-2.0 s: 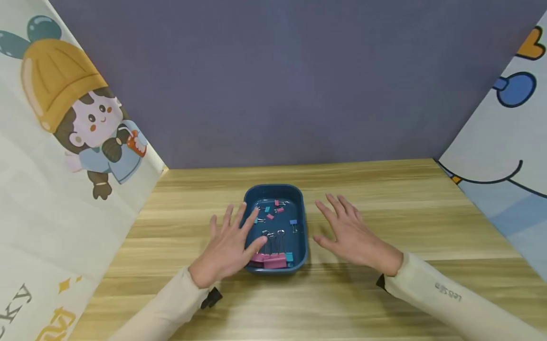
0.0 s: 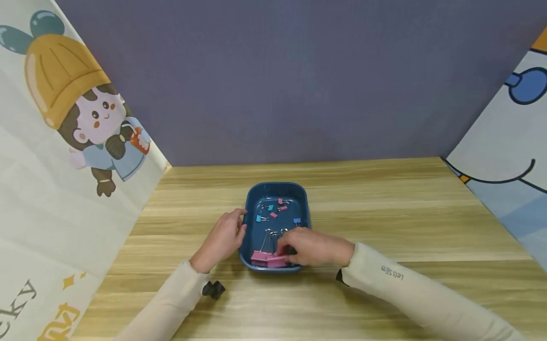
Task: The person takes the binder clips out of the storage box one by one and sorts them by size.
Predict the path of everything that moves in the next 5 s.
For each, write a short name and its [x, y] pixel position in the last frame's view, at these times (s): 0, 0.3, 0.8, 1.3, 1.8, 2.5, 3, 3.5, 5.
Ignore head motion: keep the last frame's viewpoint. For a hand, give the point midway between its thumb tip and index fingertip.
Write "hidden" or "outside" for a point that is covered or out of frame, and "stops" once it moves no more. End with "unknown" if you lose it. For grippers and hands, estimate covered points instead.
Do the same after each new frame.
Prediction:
large pink binder clip: [277, 260] [279, 256] [287, 239] [325, 212] [329, 211] [325, 211] stops
right hand: [283, 263] [285, 259] [295, 242] [332, 217] [338, 214] [333, 214] [331, 208] [317, 200] [267, 253]

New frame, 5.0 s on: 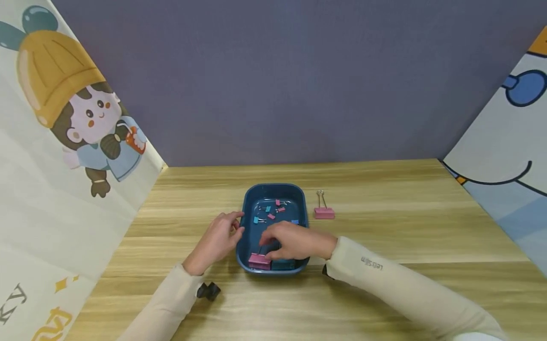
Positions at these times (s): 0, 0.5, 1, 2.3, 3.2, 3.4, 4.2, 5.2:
large pink binder clip: [259, 260] [259, 259] [259, 260] [280, 229] [326, 211] [335, 210] [345, 212] [343, 213]
right hand: [265, 255] [264, 264] [267, 265] [290, 234] [337, 217] [345, 215] [356, 215] [347, 210]

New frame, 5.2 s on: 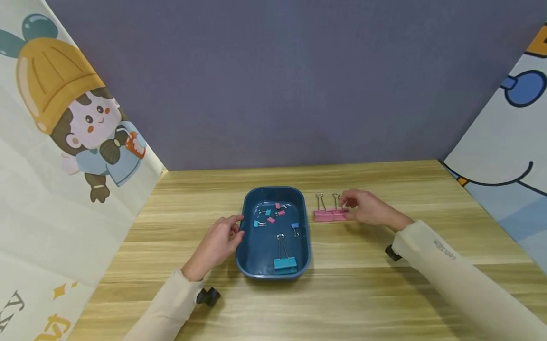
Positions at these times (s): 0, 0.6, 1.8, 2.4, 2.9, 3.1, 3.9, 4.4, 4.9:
large teal binder clip: [285, 262] [285, 262] [285, 262] [281, 260] [280, 258] [281, 250] [317, 218] [350, 209] [363, 215]
right hand: [346, 213] [318, 214] [283, 263] [284, 263] [284, 264] [285, 255] [323, 222] [354, 216] [370, 219]

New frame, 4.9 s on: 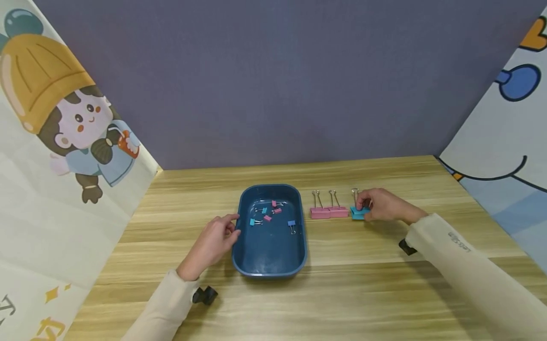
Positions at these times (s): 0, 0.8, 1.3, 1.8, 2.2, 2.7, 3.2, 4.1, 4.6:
right hand: [367, 216] [361, 211] [347, 201] [318, 200] [296, 210] [277, 218] [271, 223] [267, 225] [271, 228]

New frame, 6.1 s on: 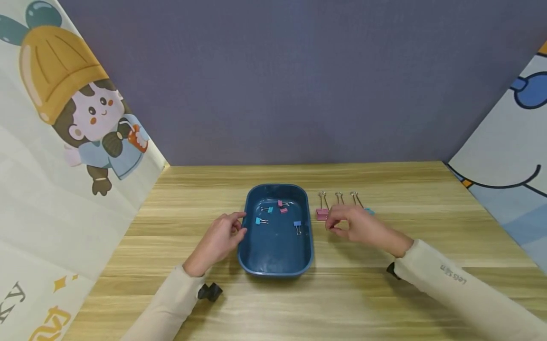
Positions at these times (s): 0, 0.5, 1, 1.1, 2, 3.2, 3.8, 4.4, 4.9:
small pink binder clip: [327, 226] [323, 242] stops
right hand: [332, 234] [327, 247] [326, 246] [326, 244] [302, 219] [285, 217] stops

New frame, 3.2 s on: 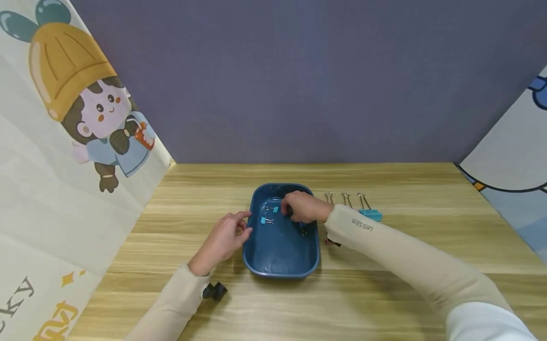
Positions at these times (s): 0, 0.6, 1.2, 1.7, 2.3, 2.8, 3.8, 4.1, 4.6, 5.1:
small pink binder clip: hidden [285, 211] [285, 214] [288, 213] [312, 208] [344, 233] [338, 243] stops
right hand: [291, 217] [292, 213] [290, 218] [294, 216] [317, 214] [350, 239] [340, 248] [338, 236] [314, 214] [289, 212]

